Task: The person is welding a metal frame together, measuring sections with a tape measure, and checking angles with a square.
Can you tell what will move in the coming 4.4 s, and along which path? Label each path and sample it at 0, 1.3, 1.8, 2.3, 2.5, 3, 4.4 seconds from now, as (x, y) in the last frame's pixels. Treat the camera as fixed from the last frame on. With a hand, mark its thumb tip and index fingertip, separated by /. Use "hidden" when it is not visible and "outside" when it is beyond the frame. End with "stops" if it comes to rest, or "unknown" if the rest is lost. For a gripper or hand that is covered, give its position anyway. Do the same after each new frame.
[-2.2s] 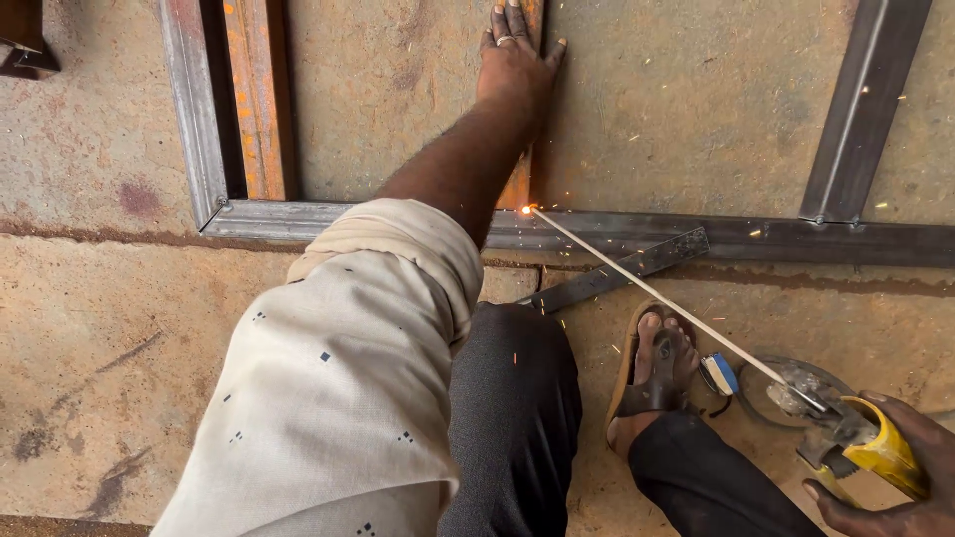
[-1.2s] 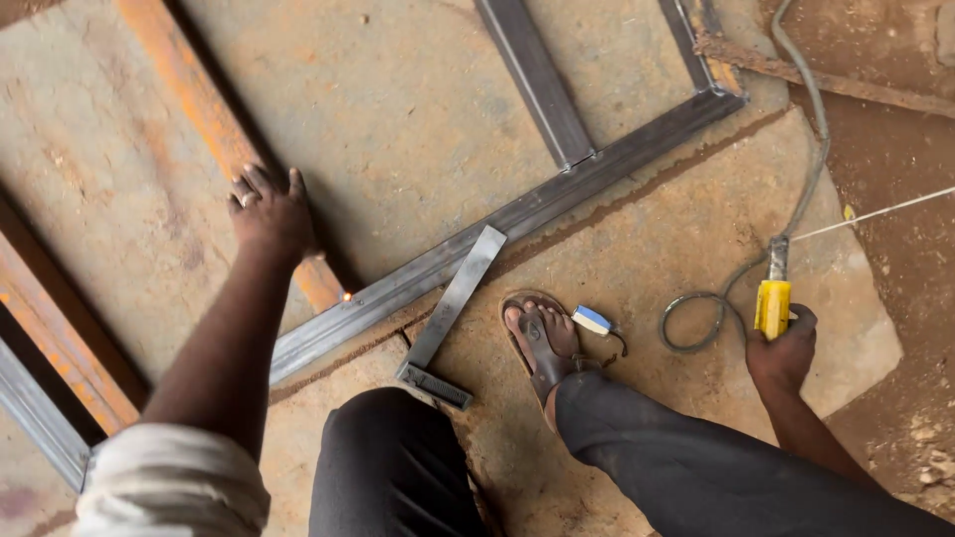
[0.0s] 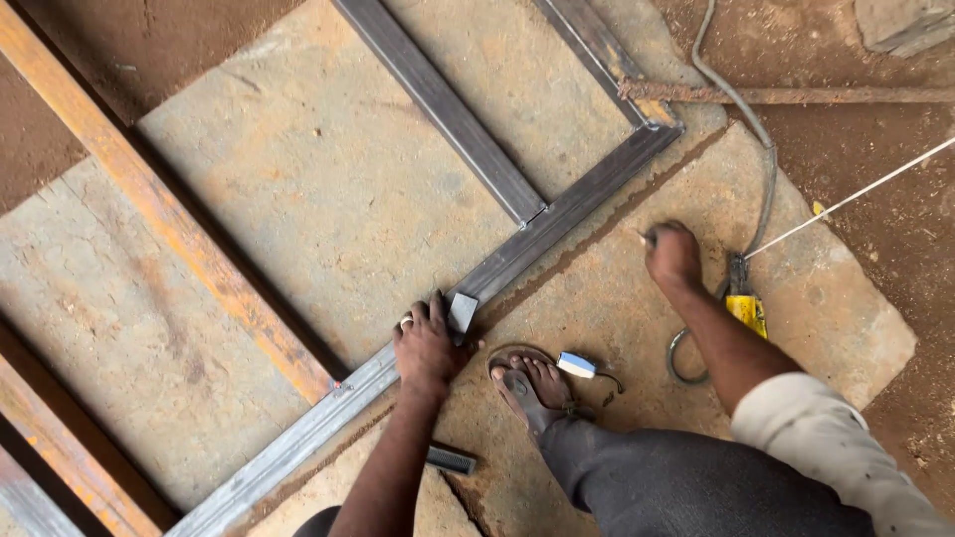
steel try square: (458, 325) (458, 325) (458, 325) (435, 320) (431, 322) (459, 296) (348, 291)
small white chalk piece: (643, 237) hidden hidden hidden hidden (451, 388) (231, 448)
left hand: (483, 341)/(431, 288) (434, 397)/(417, 380) (411, 430)/(370, 377) (404, 406)/(376, 378) (392, 394)/(376, 386) (414, 389)/(396, 389) (240, 429)/(238, 423)

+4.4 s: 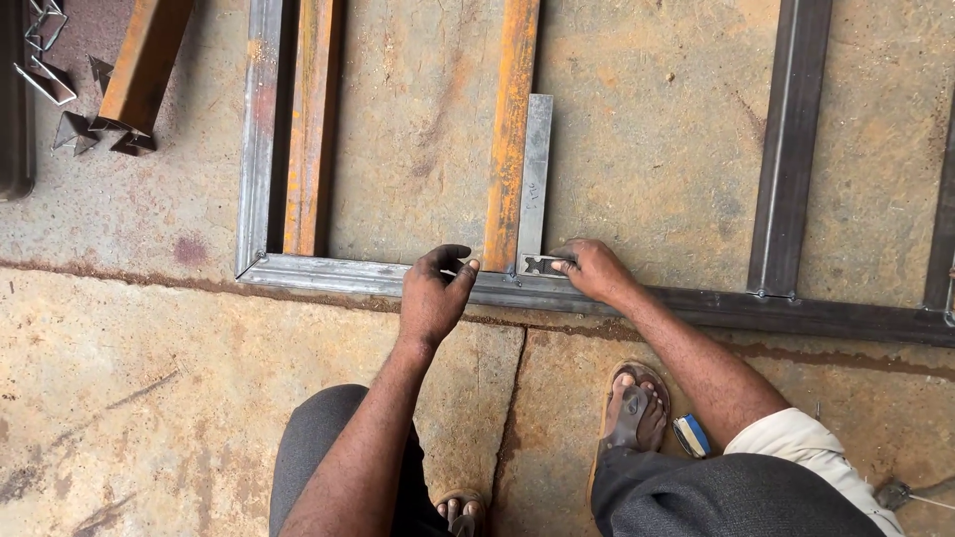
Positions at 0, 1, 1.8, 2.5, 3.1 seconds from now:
steel try square: (534, 197) (547, 198) (553, 200) (833, 310) outside
small white chalk piece: (452, 270) (465, 274) (479, 277) (711, 413) hidden
left hand: (474, 262)/(466, 253) (482, 267)/(475, 260) (493, 277)/(485, 279) (681, 347)/(674, 305) (831, 431)/(851, 377)
right hand: (553, 266)/(554, 255) (560, 270)/(560, 259) (568, 274)/(571, 263) (699, 433)/(709, 389) (768, 443)/(778, 380)

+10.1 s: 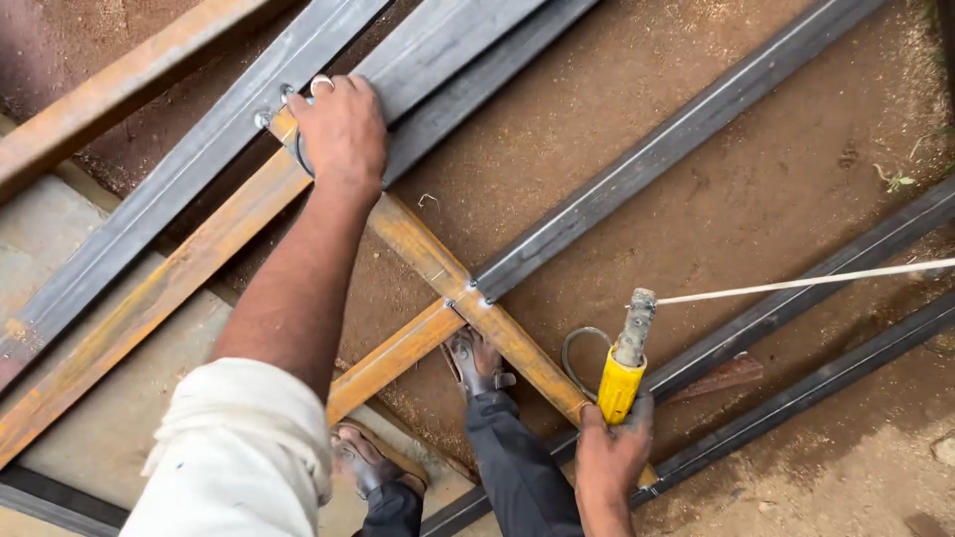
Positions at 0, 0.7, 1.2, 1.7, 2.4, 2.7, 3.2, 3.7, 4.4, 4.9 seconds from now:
yellow electrode holder with welding rod: (621, 380) (593, 372) (556, 389) (596, 389) (593, 383) (630, 344) (647, 253) (646, 288) (667, 334) (667, 334)
blue and white tape measure: hidden hidden hidden hidden hidden (299, 405) (356, 460) (462, 383) (531, 351) (510, 362)
grey steel square tube: (445, 36) (277, 266) (244, 309) (243, 307) (232, 315) (197, 366) stops
left hand: (363, 102)/(353, 87) (106, 404)/(95, 400) (248, 346)/(219, 299) (244, 336)/(211, 309) (256, 341)/(211, 305) (328, 401)/(304, 383) (391, 465)/(367, 431) (494, 395)/(474, 356) (451, 305)/(450, 293) (490, 321)/(511, 331)
right hand: (586, 397)/(615, 373) (575, 403)/(602, 373) (546, 415)/(567, 382) (577, 416)/(600, 387) (581, 410)/(618, 374) (622, 360)/(641, 333) (627, 270)/(670, 247) (623, 270)/(668, 257) (518, 377)/(516, 314) (501, 388)/(507, 345)

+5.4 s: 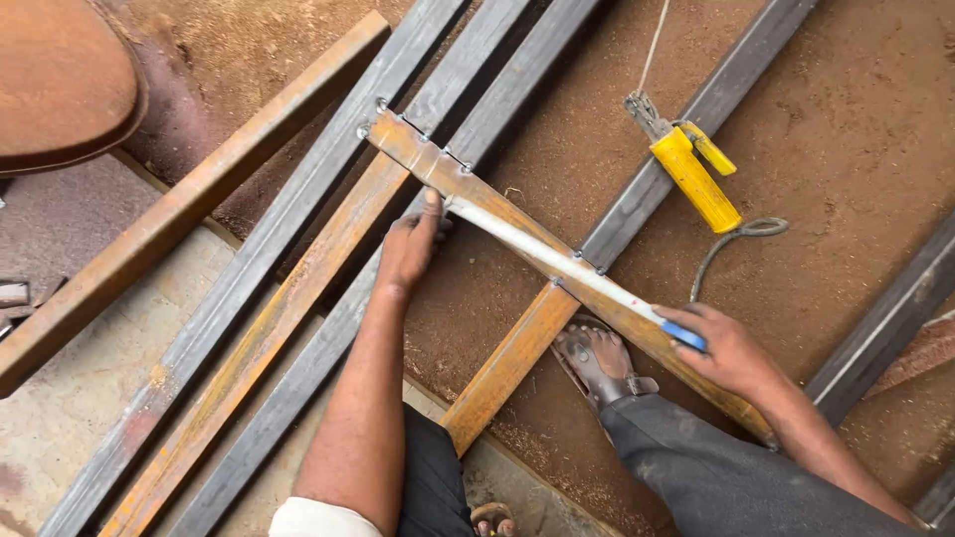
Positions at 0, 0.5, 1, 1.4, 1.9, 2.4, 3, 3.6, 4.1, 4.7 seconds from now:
blue and white tape measure: (683, 334) (706, 316) (705, 309) (718, 303) (722, 313) (713, 339) (688, 363) (684, 359) (680, 364) (681, 366)
grey steel square tube: (303, 376) (322, 359) (328, 361) (340, 341) (312, 376) (306, 388) (320, 371) (326, 356) stops
left hand: (433, 196)/(444, 229) (455, 254)/(408, 208) (451, 253)/(412, 206) (449, 262)/(410, 217) (436, 279)/(413, 242) (433, 277)/(417, 236) (441, 272)/(421, 230) stops
right hand: (671, 354)/(654, 318) (697, 328)/(689, 288) (697, 321)/(689, 285) (710, 317)/(700, 285) (708, 326)/(698, 290) (701, 347)/(694, 313) (681, 373)/(671, 340) (679, 372)/(668, 339) (675, 379)/(664, 345) (676, 379)/(664, 345)

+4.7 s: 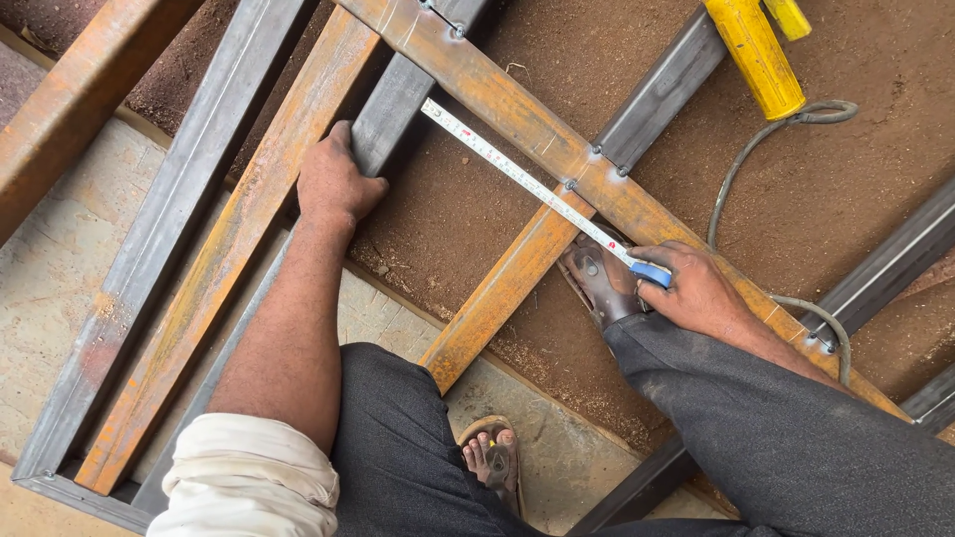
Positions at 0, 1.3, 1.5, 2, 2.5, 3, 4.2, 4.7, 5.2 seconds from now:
blue and white tape measure: (651, 273) (687, 223) (684, 221) (684, 217) (687, 215) (697, 212) (658, 270) (652, 261) (653, 259)
grey steel square tube: (258, 295) (254, 296) (257, 286) (253, 283) (269, 255) (379, 128) stops
right hand: (645, 287)/(634, 252) (676, 238)/(672, 205) (671, 236)/(667, 201) (670, 230)/(668, 198) (678, 224)/(677, 197) (681, 228)/(676, 203) (650, 283)/(646, 257) (644, 270)/(638, 248) (648, 271)/(641, 246)

